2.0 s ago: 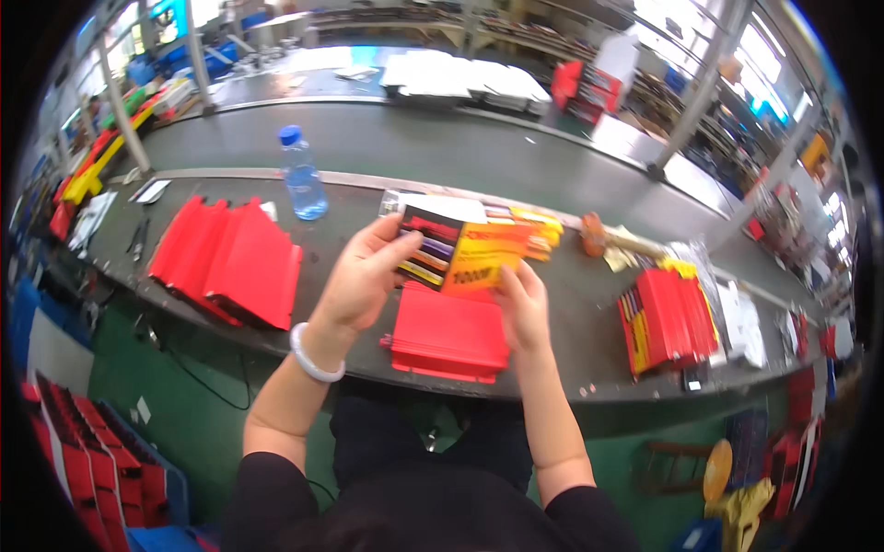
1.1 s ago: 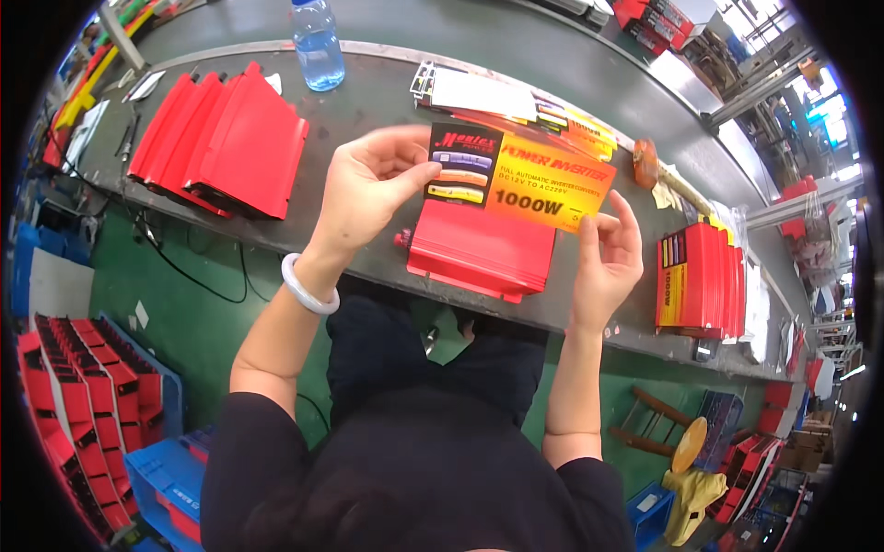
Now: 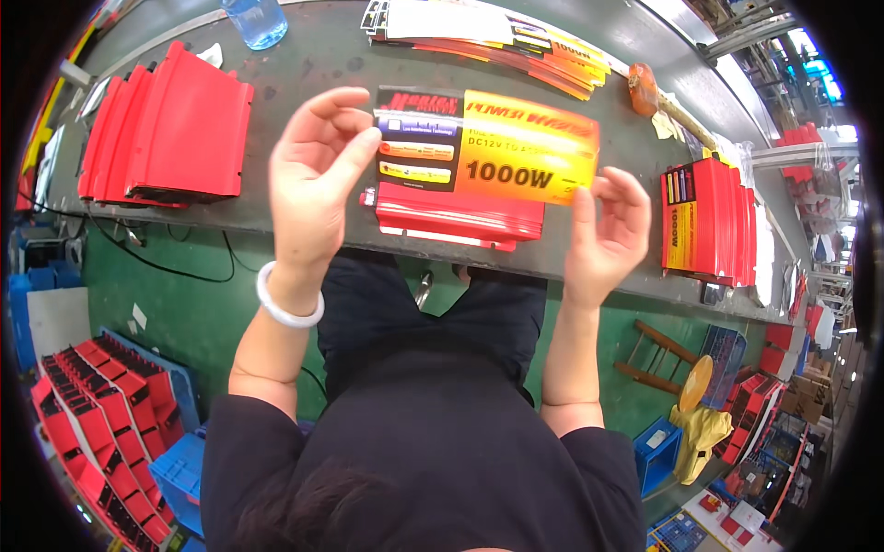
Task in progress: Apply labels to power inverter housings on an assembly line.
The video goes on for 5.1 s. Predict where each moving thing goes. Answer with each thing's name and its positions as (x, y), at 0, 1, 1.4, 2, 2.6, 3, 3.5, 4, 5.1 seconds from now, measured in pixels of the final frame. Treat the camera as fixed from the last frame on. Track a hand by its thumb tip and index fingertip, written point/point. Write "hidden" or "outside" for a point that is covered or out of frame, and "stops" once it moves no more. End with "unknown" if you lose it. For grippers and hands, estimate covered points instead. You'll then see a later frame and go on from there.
yellow and black 1000W label: (483, 146) (476, 160) (473, 168) stops
left hand: (372, 134)/(364, 92) (393, 151)/(380, 106) (398, 157)/(385, 108) (397, 160)/(383, 104) unknown
right hand: (574, 189)/(606, 169) (554, 195)/(563, 187) (549, 202)/(577, 176) (548, 206)/(574, 177) unknown

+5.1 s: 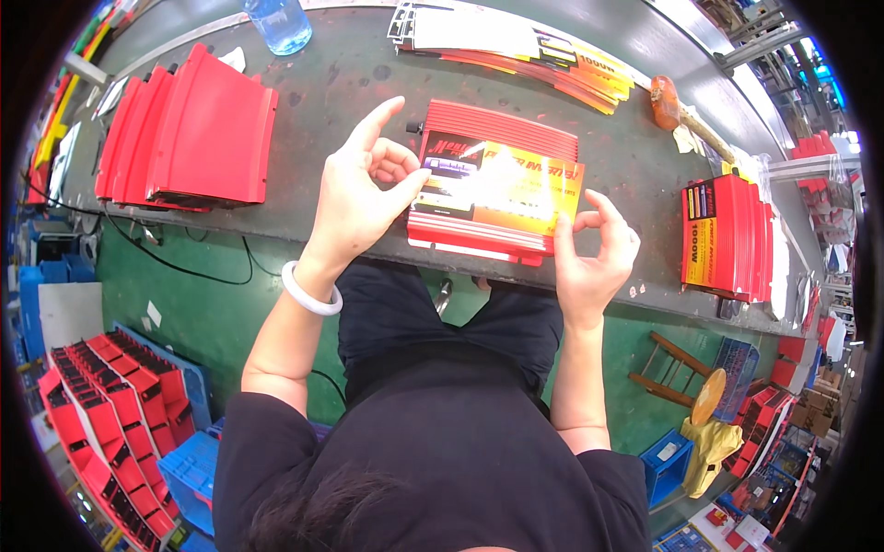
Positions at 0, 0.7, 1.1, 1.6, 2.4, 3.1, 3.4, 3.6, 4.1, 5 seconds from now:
yellow and black 1000W label: (499, 185) (498, 183) (501, 182) (500, 184) (516, 197) (505, 186) (505, 186) (505, 186) (480, 182) (578, 217)
red inverter housing: (490, 182) (490, 182) (490, 182) (490, 182) (490, 182) (490, 182) (490, 182) (490, 182) (478, 180) (614, 192)
left hand: (422, 175)/(400, 102) (421, 175)/(402, 101) (425, 178)/(396, 96) (423, 179)/(350, 89) (455, 235)/(438, 138) (440, 231)/(429, 139) (466, 246)/(472, 159) (452, 235)/(449, 145) (390, 146)/(403, 139) (533, 142)/(535, 112)
right hand: (565, 221)/(590, 195) (565, 222)/(589, 194) (565, 222)/(588, 195) (564, 219)/(585, 194) (418, 243)/(467, 157) (550, 251)/(599, 205) (456, 259)/(484, 187) (517, 255)/(561, 193) (553, 174)/(544, 162) (622, 252)/(667, 224)

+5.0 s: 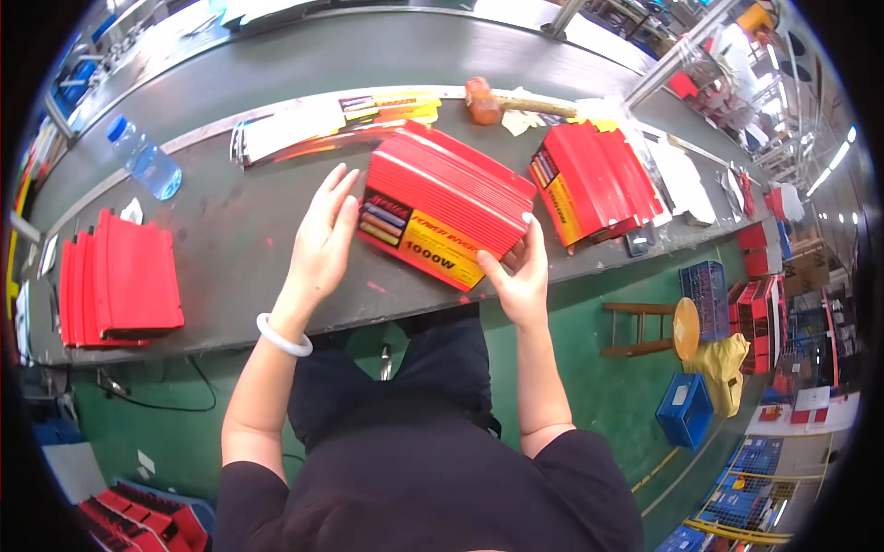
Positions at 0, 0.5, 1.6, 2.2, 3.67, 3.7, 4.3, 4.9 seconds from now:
yellow and black 1000W label: (421, 241) (529, 203) (518, 201) stops
red inverter housing: (445, 204) (551, 188) (537, 187) stops
red inverter housing: (138, 276) (138, 276) (204, 225) (347, 239) (342, 244) stops
yellow and black 1000W label: hidden hidden hidden hidden (304, 102) (300, 103) (287, 148) (269, 151)
white label backing paper: (293, 127) (293, 127) (293, 127) (293, 127) hidden hidden (259, 137) (250, 148)
left hand: (352, 199)/(352, 173) (271, 247)/(214, 216) (180, 285)/(137, 283) (255, 201)/(216, 163) (301, 125)/(311, 132) (297, 127)/(309, 131) (278, 153)/(290, 149) (301, 161)/(310, 155)
right hand: (478, 252)/(517, 206) (558, 231)/(605, 223) (242, 243)/(254, 185) (400, 206)/(403, 210) (334, 114)/(326, 101) (329, 115)/(321, 102) (314, 160)/(301, 132) (321, 161)/(315, 146)

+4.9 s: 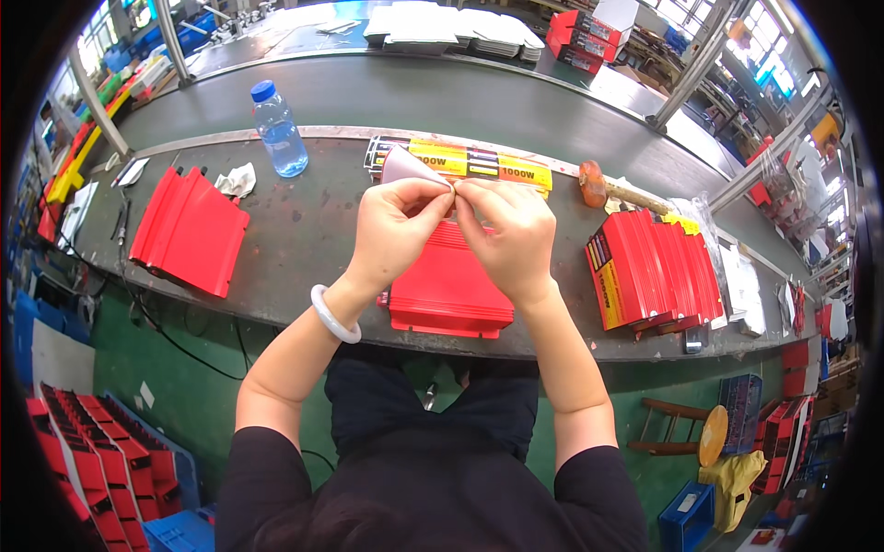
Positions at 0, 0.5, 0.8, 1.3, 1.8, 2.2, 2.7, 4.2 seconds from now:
yellow and black 1000W label: (421, 177) (444, 230) (546, 208) (562, 233) (545, 233) (534, 229) (439, 257) (457, 265)
white label backing paper: (407, 168) (446, 168) (249, 262) hidden hidden hidden hidden hidden
left hand: (447, 196)/(455, 193) (380, 165)/(391, 167) (170, 295)/(184, 278) (260, 311)/(267, 305) (343, 311)/(343, 303) (392, 341)/(406, 309) (402, 260)/(404, 241) (377, 260)/(376, 245)
right hand: (466, 202)/(466, 188) (516, 177)/(494, 166) (581, 200)/(561, 184) (600, 243)/(573, 219) (586, 240)/(558, 218) (578, 255)/(566, 241) (487, 271)/(514, 231) (531, 277)/(537, 272)

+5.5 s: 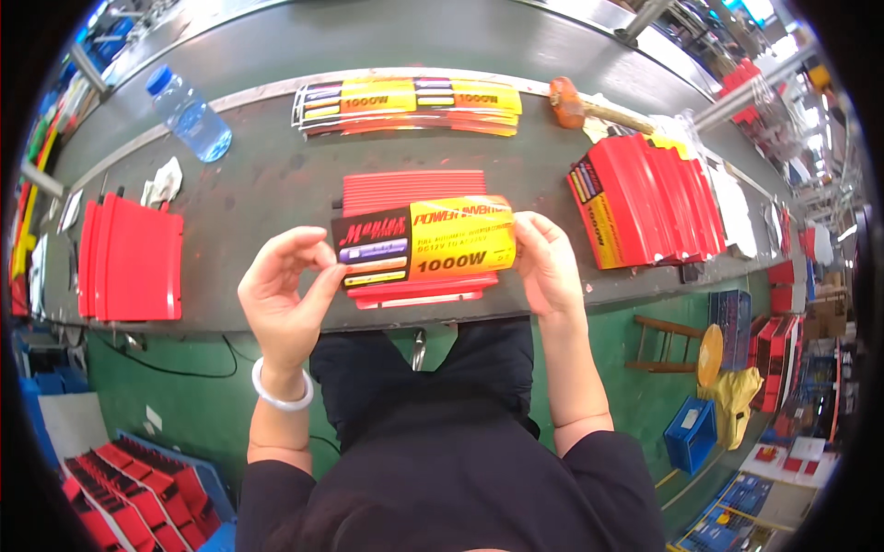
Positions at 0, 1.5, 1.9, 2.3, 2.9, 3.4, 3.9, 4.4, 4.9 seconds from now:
yellow and black 1000W label: (425, 241) (431, 222) (431, 232) (429, 229) (427, 236) (433, 235) (433, 236) (426, 237) (424, 236)
left hand: (340, 267)/(319, 227) (351, 223)/(347, 216) (350, 243)/(345, 233) (352, 230)/(333, 194) (356, 237)/(333, 189) unknown
right hand: (514, 222)/(501, 221) (513, 221)/(519, 208) (513, 223)/(517, 220) (504, 227)/(509, 213) (497, 235)/(503, 218) stops

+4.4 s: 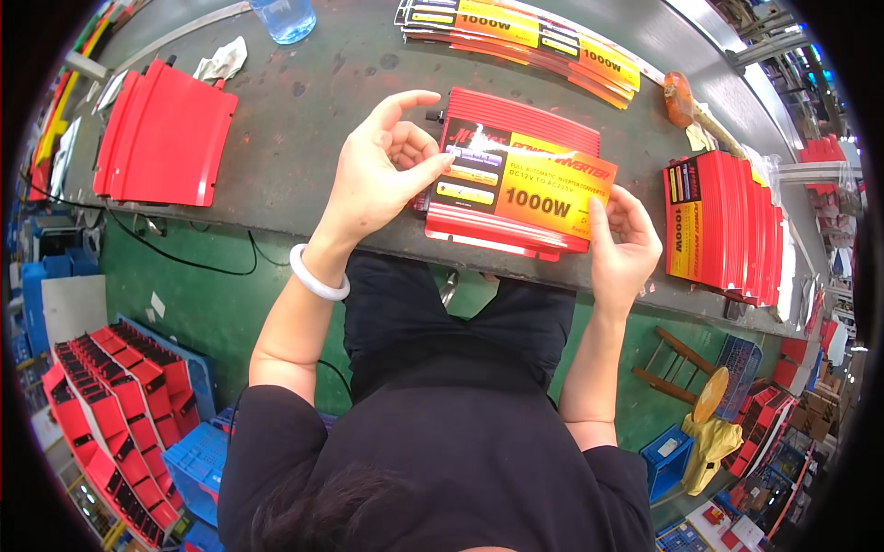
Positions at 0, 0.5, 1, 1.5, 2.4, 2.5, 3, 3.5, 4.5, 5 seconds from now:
left hand: (449, 159)/(437, 101) (446, 159)/(434, 100) (447, 159)/(435, 99) (445, 161)/(435, 98) (495, 223)/(507, 164) (482, 218)/(476, 147) (450, 219)/(450, 140) (462, 231)/(446, 131) (483, 232)/(487, 134) (518, 233)/(537, 177)
right hand: (592, 203)/(602, 188) (587, 203)/(599, 188) (583, 201)/(596, 187) (581, 203)/(596, 185) (578, 201)/(595, 180) (579, 200)/(595, 179) (391, 236)/(441, 135) (547, 227)/(595, 172) (521, 250)/(564, 193) (538, 256)/(583, 202)

